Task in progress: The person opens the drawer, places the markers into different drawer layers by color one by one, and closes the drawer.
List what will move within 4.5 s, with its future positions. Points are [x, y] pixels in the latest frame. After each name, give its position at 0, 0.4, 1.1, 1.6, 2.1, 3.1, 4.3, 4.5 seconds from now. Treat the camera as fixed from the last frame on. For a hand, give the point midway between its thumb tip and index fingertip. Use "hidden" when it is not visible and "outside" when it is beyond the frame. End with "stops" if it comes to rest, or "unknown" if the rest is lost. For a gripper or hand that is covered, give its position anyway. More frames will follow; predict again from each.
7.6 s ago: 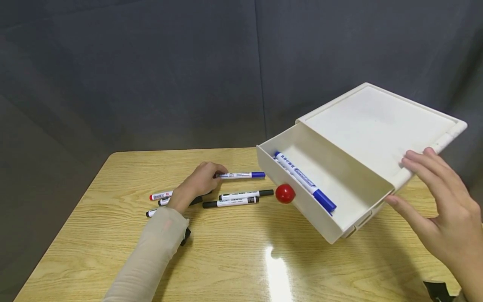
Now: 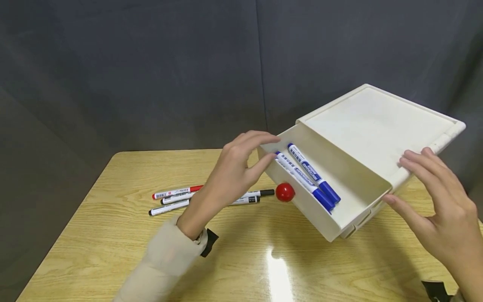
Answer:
white marker with blue cap: [312, 172] [312, 172] [312, 172] [312, 172] [315, 170] [336, 156] hidden hidden
white top drawer with red knob: [311, 180] [311, 180] [311, 180] [311, 180] [313, 178] [330, 169] [338, 164] [338, 163]
left hand: [276, 149] [276, 166] [285, 189] [287, 191] [289, 189] [316, 171] [328, 162] [328, 163]

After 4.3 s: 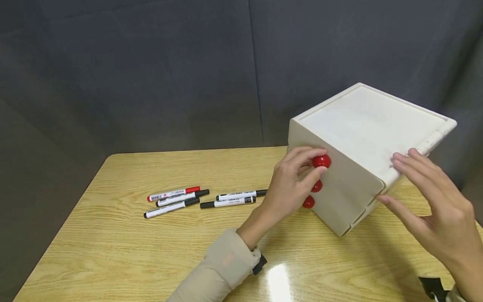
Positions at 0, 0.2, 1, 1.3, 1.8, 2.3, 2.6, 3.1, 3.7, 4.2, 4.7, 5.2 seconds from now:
white middle drawer with red knob: [328, 190] [328, 190] [327, 189] [326, 189] [319, 191] [315, 195] [311, 199] [307, 201] [305, 203] stops
left hand: [323, 161] [322, 162] [314, 184] [313, 186] [303, 193] [293, 201] [286, 206] [281, 213] [276, 219] [272, 216] [270, 212] [260, 205]

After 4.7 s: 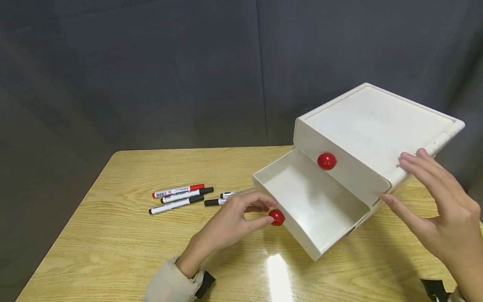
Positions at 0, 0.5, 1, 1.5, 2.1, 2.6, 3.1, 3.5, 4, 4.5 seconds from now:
left hand: [274, 211] [264, 203] [239, 193] [223, 188] [202, 184] [188, 182] [176, 182] [171, 185] [170, 189] [170, 193]

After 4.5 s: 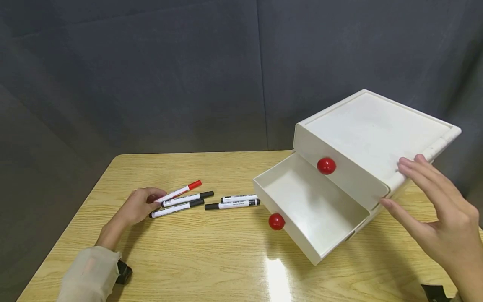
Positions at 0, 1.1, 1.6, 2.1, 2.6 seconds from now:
white marker with red cap: [177, 192] [192, 185] [202, 182] [220, 180] [241, 180]
left hand: [170, 197] [182, 187] [190, 183] [204, 178] [219, 174]

